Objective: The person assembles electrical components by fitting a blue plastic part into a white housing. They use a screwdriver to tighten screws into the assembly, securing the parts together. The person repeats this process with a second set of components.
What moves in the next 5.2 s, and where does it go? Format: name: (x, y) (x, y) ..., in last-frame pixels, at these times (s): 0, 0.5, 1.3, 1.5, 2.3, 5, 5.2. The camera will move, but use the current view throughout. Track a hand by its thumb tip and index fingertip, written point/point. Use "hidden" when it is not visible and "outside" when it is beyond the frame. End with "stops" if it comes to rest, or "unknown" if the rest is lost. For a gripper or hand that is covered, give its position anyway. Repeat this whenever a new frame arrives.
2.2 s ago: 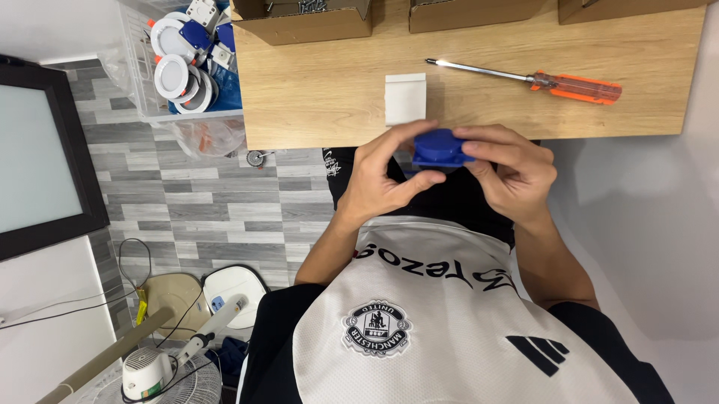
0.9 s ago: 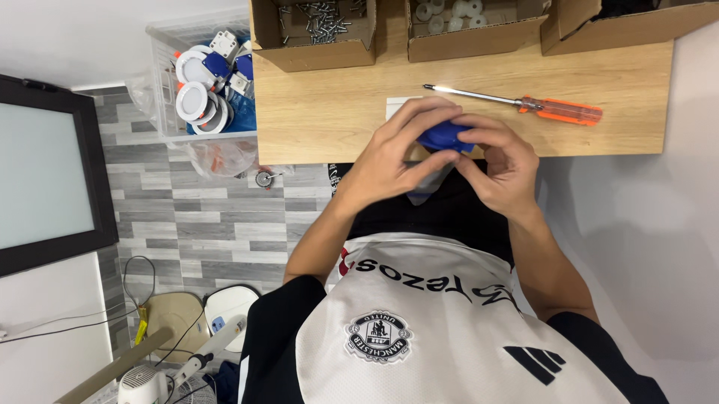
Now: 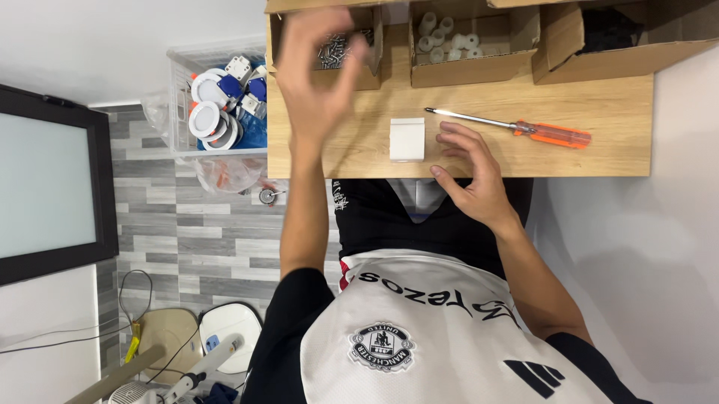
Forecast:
white plastic housing: (407, 139) (405, 140) (433, 159) (431, 160) (444, 159) hidden (232, 105)
left hand: (362, 48)/(348, 29) (431, 164)/(408, 118) (414, 180)/(414, 133) (421, 183)/(421, 138) (431, 198)/(413, 132) unknown
right hand: (436, 172)/(442, 142) (440, 167)/(447, 135) (442, 194)/(466, 144) (435, 191)/(459, 150) (441, 194)/(466, 139) (418, 153)/(420, 150) (421, 146)/(419, 146)

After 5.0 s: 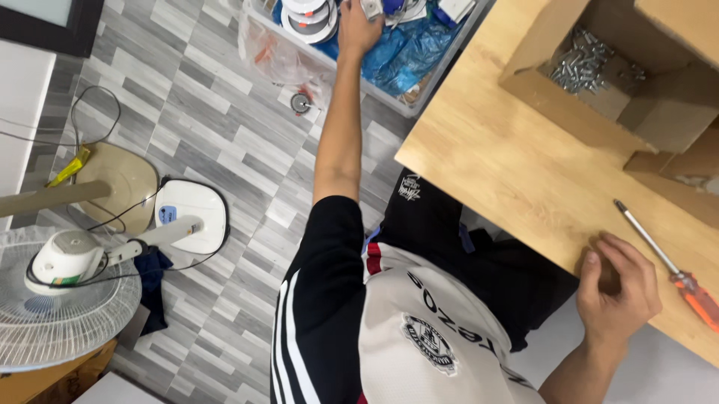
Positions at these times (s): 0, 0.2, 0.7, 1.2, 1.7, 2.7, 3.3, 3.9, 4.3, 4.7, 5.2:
white socket box with blue cover: hidden hidden (360, 21) (535, 233) (608, 287) (650, 304) (658, 292) (665, 278) (666, 272) (678, 279) (702, 288)
white plastic cable gland: hidden hidden hidden hidden hidden hidden (608, 270) (604, 253) (615, 247) hidden hidden
right hand: (600, 254)/(602, 250) (600, 242)/(598, 241) (598, 250)/(594, 251) (604, 294)/(618, 281) (582, 272)/(637, 259) (586, 283)/(648, 267) (594, 281)/(648, 262) (602, 274)/(653, 256) (595, 274)/(661, 256) (597, 273)/(658, 256) (702, 316)/outside

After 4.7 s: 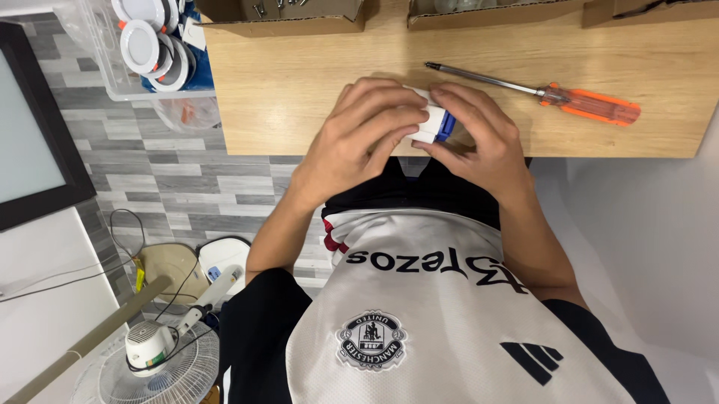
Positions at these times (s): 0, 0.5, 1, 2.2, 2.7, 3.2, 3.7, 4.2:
orange-handled screwdriver: (544, 93) (544, 93) (587, 124) (569, 155) (561, 156) stops
left hand: (422, 135)/(427, 122) (449, 40)/(446, 30) (451, 151)/(452, 128) (446, 143)/(447, 113) stops
right hand: (416, 148)/(440, 99) (534, 127)/(579, 89) (608, 131)/(647, 112) (619, 146)/(618, 130) (605, 149)/(598, 129) (577, 154)/(600, 146) (604, 145)/(606, 128) (626, 129)/(599, 126)

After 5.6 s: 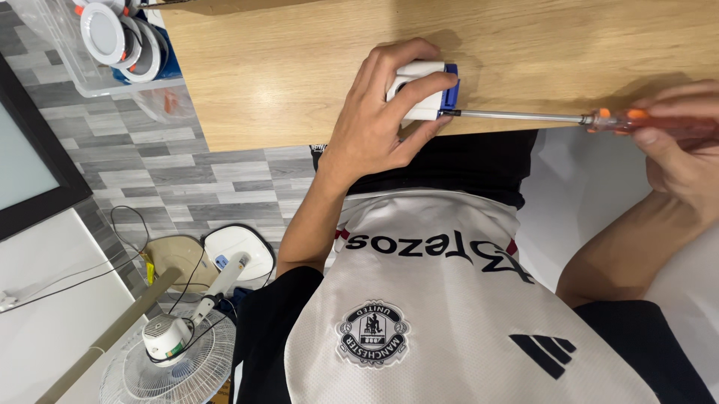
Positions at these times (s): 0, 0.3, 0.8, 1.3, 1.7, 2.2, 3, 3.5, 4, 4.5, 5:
white socket box with blue cover: (426, 91) (425, 90) (425, 90) (425, 90) (425, 89) (425, 90) (421, 105) (422, 94) (414, 91) stops
orange-handled screwdriver: (589, 119) (584, 120) (589, 121) (595, 123) (590, 121) (592, 127) (627, 134) (636, 120) (601, 115) (582, 115) (572, 128)
left hand: (449, 117)/(451, 84) (449, 116)/(451, 85) (449, 115)/(451, 84) (441, 120)/(451, 79) (442, 121)/(449, 75) (443, 119)/(449, 75) (301, 20)/(297, 35) (458, 135)/(435, 65) (443, 117)/(433, 90) (450, 122)/(441, 89) (450, 124)/(439, 91)
right hand: (630, 117)/(649, 90) (661, 90)/(631, 83) (627, 128)/(648, 85) (613, 128)/(671, 92) (632, 113)/(659, 84) (637, 127)/(655, 105) (685, 149)/(705, 137) (715, 127)/outside (676, 118)/(685, 94) (655, 111)/(661, 93) (636, 116)/(612, 113)

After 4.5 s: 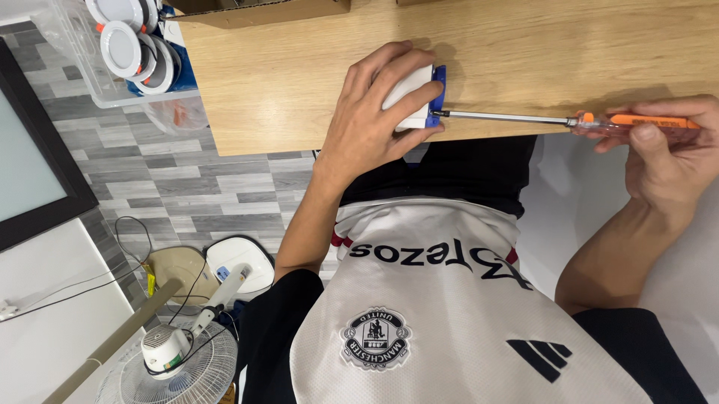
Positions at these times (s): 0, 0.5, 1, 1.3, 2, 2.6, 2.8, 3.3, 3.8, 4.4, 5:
orange-handled screwdriver: (574, 121) (565, 133) (564, 127) (562, 129) (567, 124) (570, 121) (569, 123) stops
left hand: (449, 125)/(440, 95) (449, 128)/(439, 97) (449, 127)/(439, 97) (447, 126)/(439, 96) (448, 126)/(439, 96) (450, 125)/(440, 94) (449, 125)/(440, 94) (449, 124)/(439, 94) (430, 122)/(440, 96) (433, 122)/(438, 96) (436, 118)/(440, 96)
right hand: (641, 116)/(647, 99) (623, 120)/(602, 118) (583, 143)/(605, 127) (613, 116)/(609, 99) (606, 124)/(624, 97) (600, 127)/(636, 100) (637, 115)/(616, 92) (618, 119)/(630, 96) (605, 136)/(636, 104) (643, 109)/(623, 92) (621, 118)/(619, 97)

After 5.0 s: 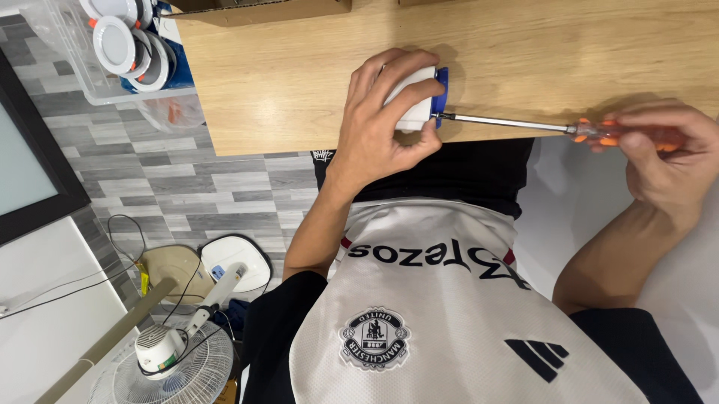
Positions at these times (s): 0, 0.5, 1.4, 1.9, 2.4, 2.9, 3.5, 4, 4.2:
orange-handled screwdriver: (573, 129) (602, 135) (608, 118) (590, 127) (580, 128) (567, 134) (561, 134) (567, 132) (562, 137)
left hand: (437, 119)/(442, 97) (445, 122)/(441, 123) (448, 129)/(425, 68) (429, 114)/(432, 105) (425, 114)/(441, 104) (420, 114)/(442, 101) stops
right hand: (621, 121)/(619, 99) (665, 149)/(670, 126) (683, 133)/(685, 105) (665, 136)/(668, 120) (654, 137)/(656, 117) (603, 140)/(615, 109) (639, 123)/(607, 115) (599, 142)/(627, 116) (625, 129)/(609, 122)

